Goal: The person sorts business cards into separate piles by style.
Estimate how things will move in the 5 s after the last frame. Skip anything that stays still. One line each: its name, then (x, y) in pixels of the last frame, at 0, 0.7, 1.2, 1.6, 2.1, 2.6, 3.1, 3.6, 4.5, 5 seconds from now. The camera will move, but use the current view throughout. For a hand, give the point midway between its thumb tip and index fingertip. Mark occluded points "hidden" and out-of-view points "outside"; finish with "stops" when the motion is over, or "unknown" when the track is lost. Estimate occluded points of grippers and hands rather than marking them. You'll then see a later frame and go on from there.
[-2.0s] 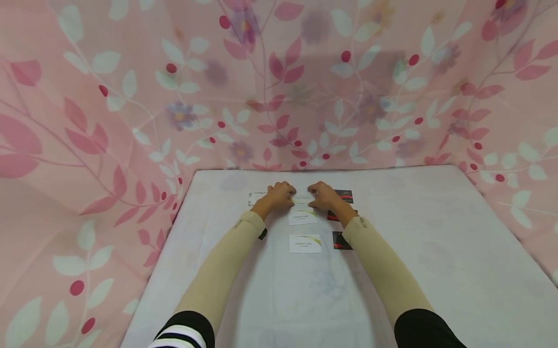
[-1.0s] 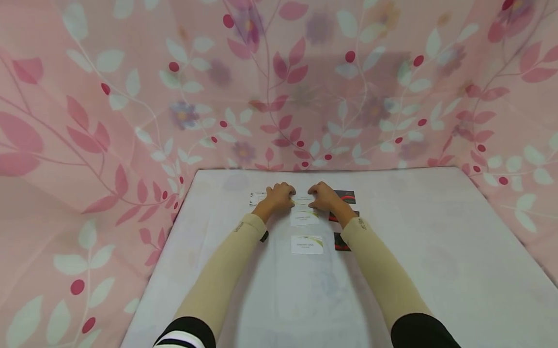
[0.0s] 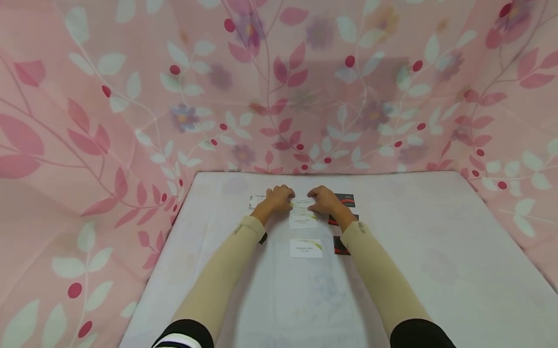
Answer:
left hand: (292, 203) (292, 202) (292, 203) (291, 203) (291, 201) (292, 194) (295, 198) (294, 213) (296, 221) (295, 219)
right hand: (306, 202) (306, 202) (307, 202) (306, 203) (307, 204) (305, 201) (311, 203) (309, 215) stops

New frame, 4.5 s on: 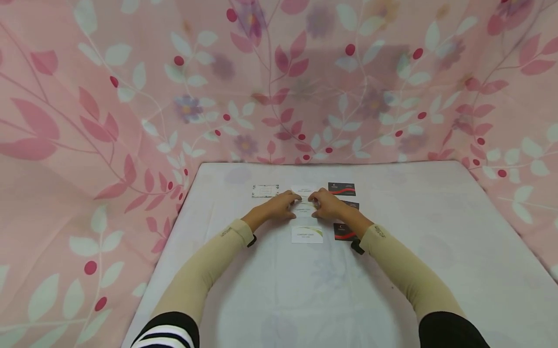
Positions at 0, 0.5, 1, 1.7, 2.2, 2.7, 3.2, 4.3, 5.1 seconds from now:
white business card with green-gold swoosh: (305, 209) (306, 208) (305, 205) (305, 201) (305, 199) (307, 194) (305, 190) stops
left hand: (297, 210) (297, 208) (295, 207) (295, 202) (295, 201) (297, 194) (295, 189) (295, 193) (295, 193)
right hand: (308, 209) (308, 207) (311, 197) (311, 199) (311, 202) (312, 195) stops

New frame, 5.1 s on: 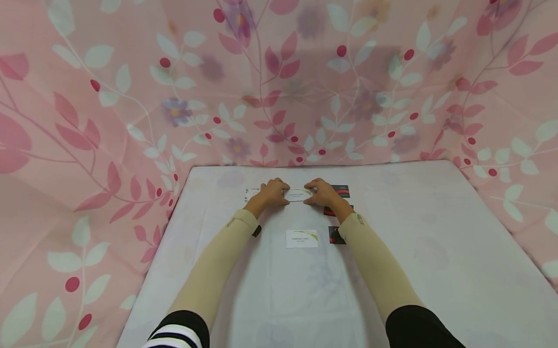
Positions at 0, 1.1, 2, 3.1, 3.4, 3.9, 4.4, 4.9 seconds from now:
left hand: (288, 196) (287, 196) (287, 196) (288, 198) (287, 196) (291, 195) (287, 206) (290, 219)
right hand: (303, 195) (303, 195) (303, 194) (305, 194) (305, 196) (305, 190) (308, 203) (309, 216)

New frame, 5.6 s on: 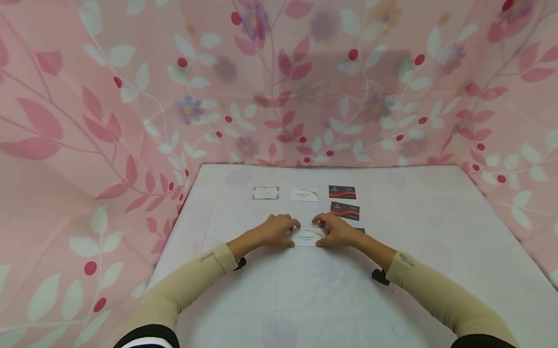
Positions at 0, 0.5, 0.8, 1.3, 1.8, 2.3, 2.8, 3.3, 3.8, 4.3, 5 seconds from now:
white business card with green-gold swoosh: (307, 237) (307, 238) (307, 236) (309, 234) (307, 229) (306, 224) (306, 215) (306, 198) stops
left hand: (295, 238) (294, 240) (296, 238) (298, 236) (296, 232) (295, 227) (295, 217) (295, 198) stops
right hand: (313, 235) (315, 239) (314, 235) (316, 230) (312, 229) (312, 228) (311, 218) (311, 200) stops

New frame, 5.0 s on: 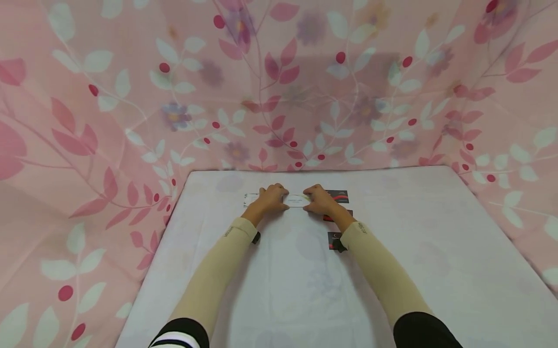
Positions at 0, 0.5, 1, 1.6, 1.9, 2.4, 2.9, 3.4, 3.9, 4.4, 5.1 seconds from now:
left hand: (288, 201) (288, 201) (287, 201) (287, 201) (287, 201) (287, 201) (290, 200) (298, 199) (314, 194) (322, 194) (325, 200)
right hand: (302, 201) (302, 201) (302, 201) (302, 200) (302, 200) (302, 200) (302, 198) (307, 195) (336, 193) (342, 192) (340, 197)

